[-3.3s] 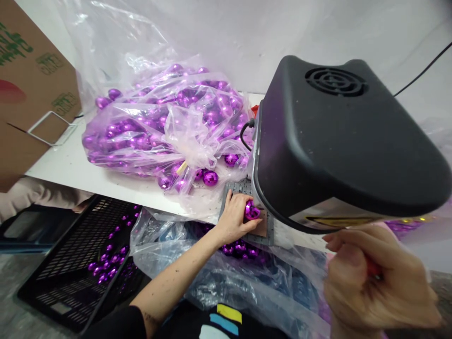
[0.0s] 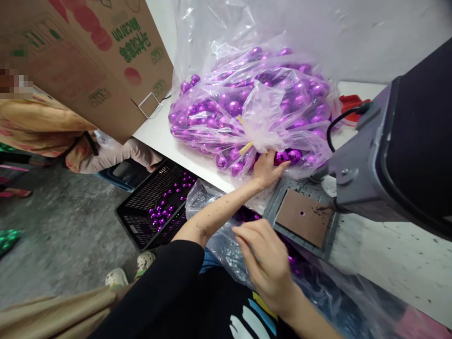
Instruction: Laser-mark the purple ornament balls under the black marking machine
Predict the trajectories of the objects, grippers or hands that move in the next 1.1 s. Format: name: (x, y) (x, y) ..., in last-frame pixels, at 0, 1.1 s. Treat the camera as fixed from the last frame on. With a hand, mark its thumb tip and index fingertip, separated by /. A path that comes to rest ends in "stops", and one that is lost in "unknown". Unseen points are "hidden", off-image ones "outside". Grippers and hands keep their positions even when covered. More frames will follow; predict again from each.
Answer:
purple ornament ball: (280, 158) (280, 181)
left hand: (288, 161)/(279, 151) (291, 187)/(288, 174)

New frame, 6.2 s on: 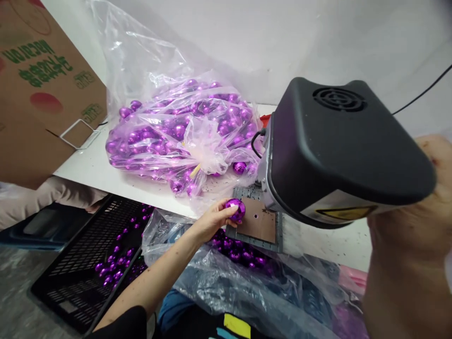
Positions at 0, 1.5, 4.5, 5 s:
purple ornament ball: (235, 210) (246, 206) (261, 215) hidden
left hand: (239, 207)/(241, 205) (255, 215)/(251, 198) (271, 224)/(266, 207) (245, 273)/(240, 231)

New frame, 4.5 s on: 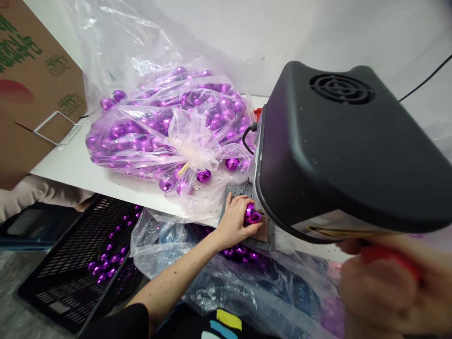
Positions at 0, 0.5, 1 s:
left hand: (262, 223)/(259, 206) (235, 274)/(231, 231) (212, 183)/(211, 169)

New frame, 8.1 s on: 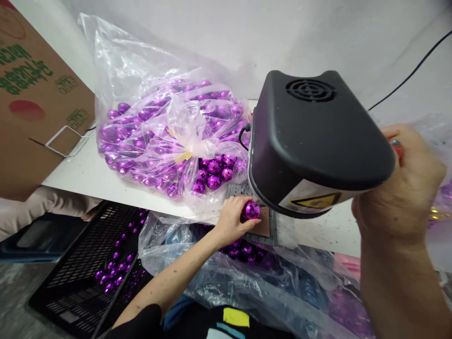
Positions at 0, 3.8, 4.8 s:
purple ornament ball: hidden (215, 180) (245, 209)
left hand: (259, 220)/(256, 203) (216, 186)/(218, 175) (254, 215)/(248, 200)

